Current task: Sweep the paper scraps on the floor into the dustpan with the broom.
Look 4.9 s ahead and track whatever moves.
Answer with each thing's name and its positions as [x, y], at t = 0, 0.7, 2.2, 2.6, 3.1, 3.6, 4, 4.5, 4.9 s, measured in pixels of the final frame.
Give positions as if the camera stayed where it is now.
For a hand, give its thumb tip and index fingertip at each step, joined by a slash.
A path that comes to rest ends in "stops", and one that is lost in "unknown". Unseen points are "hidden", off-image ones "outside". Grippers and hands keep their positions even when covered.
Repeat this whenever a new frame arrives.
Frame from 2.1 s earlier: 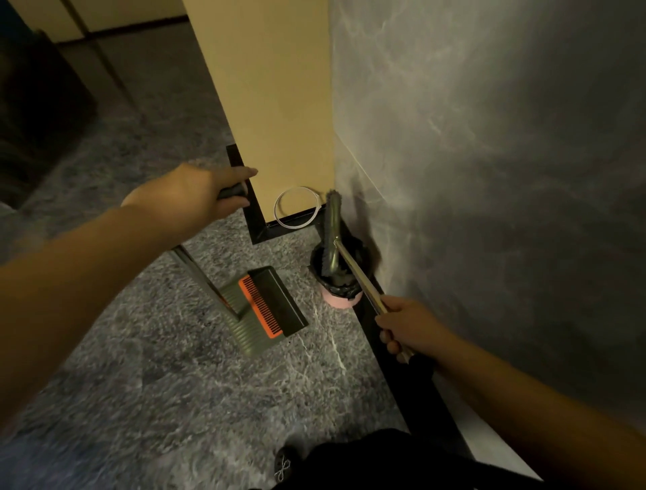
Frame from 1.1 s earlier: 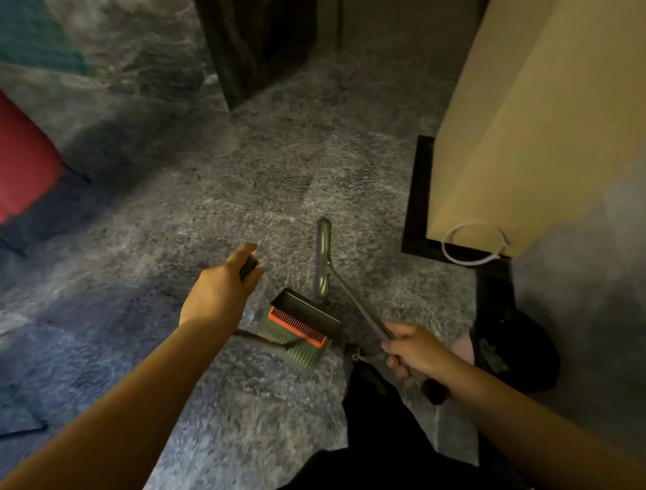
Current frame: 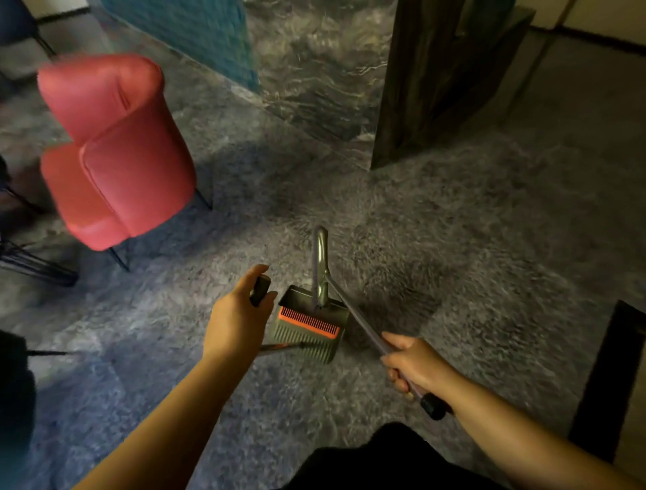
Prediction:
broom with metal handle: [332, 282] [277, 106] [163, 2] outside outside outside outside outside outside
green dustpan with orange comb: [308, 325] [273, 106] outside outside outside outside outside outside outside
left hand: [271, 287]/[263, 259] [235, 100]/[228, 87] outside outside outside outside outside outside outside
right hand: [383, 351]/[379, 324] [308, 130]/[305, 127] [180, 8]/[181, 10] outside outside outside outside outside outside

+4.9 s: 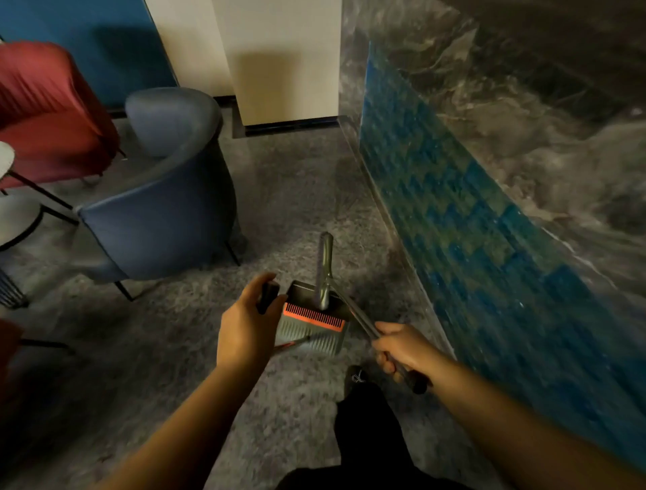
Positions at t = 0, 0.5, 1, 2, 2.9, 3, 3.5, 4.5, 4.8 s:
broom with metal handle: [338, 290] [318, 156] [292, 90] [211, 43] [144, 15] [132, 16] [88, 14] outside outside
green dustpan with orange comb: [313, 319] [312, 161] [281, 86] [201, 30] [136, 3] [124, 2] [76, 2] outside outside
left hand: [283, 294]/[272, 272] [282, 147]/[276, 136] [259, 76]/[255, 67] [183, 25]/[178, 20] outside outside outside outside outside
right hand: [376, 344]/[367, 329] [347, 183]/[338, 179] [313, 108]/[311, 109] [232, 46]/[232, 49] [163, 15]/[162, 20] [154, 17]/[153, 21] [107, 13]/[106, 18] outside outside

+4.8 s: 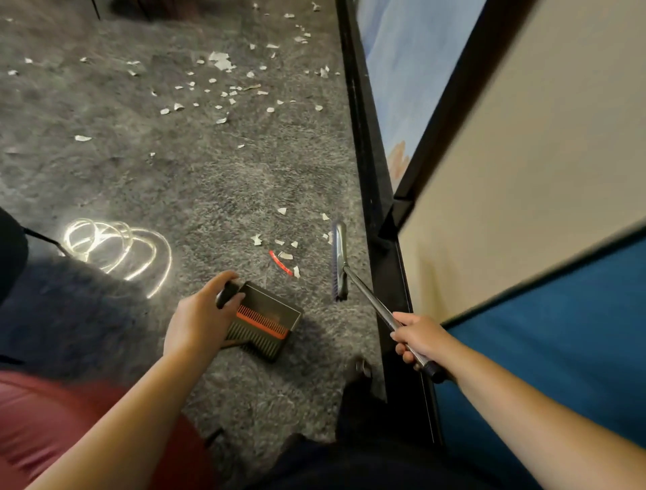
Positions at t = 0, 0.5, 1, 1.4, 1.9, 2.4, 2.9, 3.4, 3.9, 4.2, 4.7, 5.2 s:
broom with metal handle: [351, 275] [328, 195] [300, 186] [270, 191] [262, 190] [264, 178] [248, 155] [212, 168] [210, 158] [243, 143] [276, 133] [236, 135]
green dustpan with orange comb: [262, 322] [276, 226] [254, 189] [243, 182] [237, 187] [216, 187] [203, 161] [187, 157] [176, 159] [190, 144] [215, 123] [210, 117]
red paper strip: [280, 263] [280, 263] [280, 263] [269, 259] [252, 266] [234, 258] [225, 245] [222, 248] hidden hidden hidden hidden
triangular white paper scrap: [282, 210] [282, 210] [282, 210] [282, 210] [282, 210] [282, 210] [282, 210] [282, 210] [282, 210] [222, 136] [187, 116] [187, 116]
left hand: [240, 294]/[234, 274] [248, 190]/[243, 176] [238, 153]/[238, 140] [235, 148]/[235, 137] [229, 154]/[228, 142] [189, 160]/[186, 147] [184, 134]/[183, 122] [175, 127]/[177, 114] [166, 126]/[169, 115] [182, 117]/[186, 107] [212, 93]/[218, 86] [215, 89]/[220, 82]
right hand: [396, 334]/[394, 311] [367, 217]/[363, 210] [328, 206]/[323, 209] [298, 210]/[295, 215] [298, 206]/[296, 210] [294, 195]/[294, 199] [274, 168]/[273, 173] [245, 178]/[245, 184] [236, 174]/[241, 176] [260, 164]/[265, 168] [288, 148]/[291, 153] [261, 147]/[266, 151]

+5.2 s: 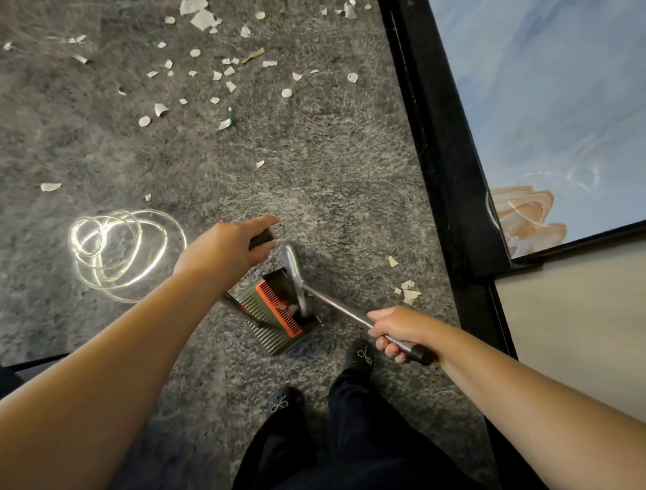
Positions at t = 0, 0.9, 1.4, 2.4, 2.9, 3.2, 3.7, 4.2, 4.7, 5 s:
broom with metal handle: [312, 291] [310, 325] [289, 335] [298, 333] [427, 309] [499, 288] [493, 267] [422, 258] [413, 244] [412, 220]
green dustpan with orange comb: [277, 310] [196, 379] [198, 376] [208, 380] [346, 323] [425, 283] [456, 252] [418, 247] [380, 242] [342, 221]
triangular white paper scrap: [239, 336] [239, 336] [239, 336] [232, 360] [369, 309] [442, 272] [470, 244] hidden hidden hidden
left hand: [270, 241]/[275, 215] [189, 317]/[205, 287] [191, 312]/[200, 282] [217, 318]/[230, 292] [353, 275]/[369, 247] [438, 238]/[451, 215] [470, 201]/[484, 178] [429, 200]/[444, 175] [378, 190]/[389, 163] [352, 184]/[366, 158]
right hand: [373, 333]/[368, 311] [346, 401]/[357, 368] [312, 390]/[317, 358] [336, 423]/[344, 383] [461, 389]/[466, 360] [535, 363]/[536, 339] [518, 328]/[508, 306] [471, 316]/[456, 296] [458, 309]/[458, 289] [455, 281]/[460, 264]

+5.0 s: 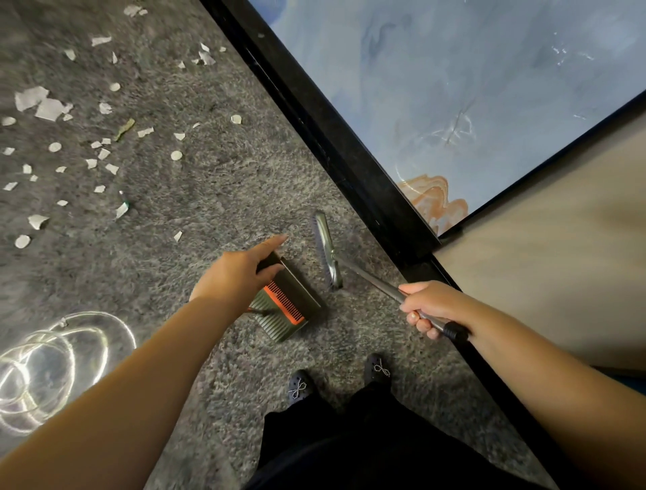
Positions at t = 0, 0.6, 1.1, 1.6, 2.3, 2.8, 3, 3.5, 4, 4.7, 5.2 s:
broom with metal handle: [345, 263] [354, 243] [308, 248] [323, 204] [202, 193] [120, 156] [97, 134] [75, 144] [23, 161] outside outside
green dustpan with orange comb: [283, 301] [289, 263] [298, 249] [291, 258] [116, 250] [40, 213] [23, 187] outside outside outside outside
left hand: [277, 263]/[280, 232] [276, 220]/[280, 193] [286, 210]/[285, 186] [242, 229]/[228, 203] [24, 230]/outside outside outside outside outside outside outside
right hand: [403, 307]/[400, 284] [389, 280]/[385, 263] [374, 272]/[361, 258] [385, 233]/[376, 218] [261, 209]/[257, 196] [172, 169]/[174, 160] [149, 146]/[152, 146] [117, 151]/[122, 154] [79, 154]/[89, 155] [30, 109]/[43, 113] [9, 93]/[26, 99]

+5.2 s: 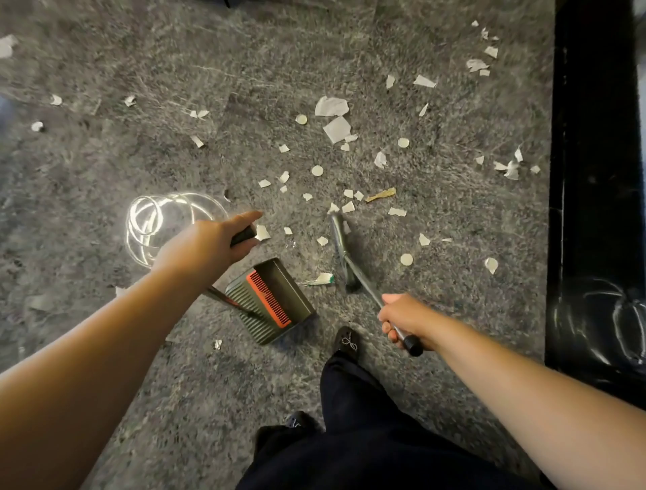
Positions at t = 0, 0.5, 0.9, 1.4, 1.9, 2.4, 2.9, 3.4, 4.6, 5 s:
broom with metal handle: [350, 262] [284, 285] [278, 301] [288, 294] [297, 289] [237, 317] [242, 313] [264, 244] [210, 277] [176, 332]
green dustpan with orange comb: [268, 300] [259, 299] [232, 335] [201, 368] [199, 348] [193, 339] [188, 352] [182, 323] [149, 314] [129, 353]
folded white paper scrap: [262, 232] [262, 232] [262, 232] [262, 232] [262, 232] [262, 232] [262, 232] [262, 232] [246, 278] hidden
round white paper scrap: [240, 243] [240, 243] [240, 243] [240, 243] [240, 243] [240, 243] [240, 243] [240, 243] [165, 265] hidden
left hand: [252, 240]/[253, 208] [242, 248]/[245, 216] [204, 290]/[207, 252] [164, 317]/[168, 278] [169, 306]/[172, 269] [170, 291]/[171, 256] [162, 304]/[162, 268] [142, 269]/[136, 237] [108, 267]/[99, 236] [95, 320]/[89, 286]
right hand: [385, 319]/[383, 296] [340, 334]/[336, 310] [329, 357]/[331, 327] [342, 356]/[343, 334] [335, 335]/[334, 315] [293, 348]/[287, 331] [307, 346]/[300, 322] [318, 278]/[314, 265] [266, 298]/[258, 299] [247, 348]/[231, 334]

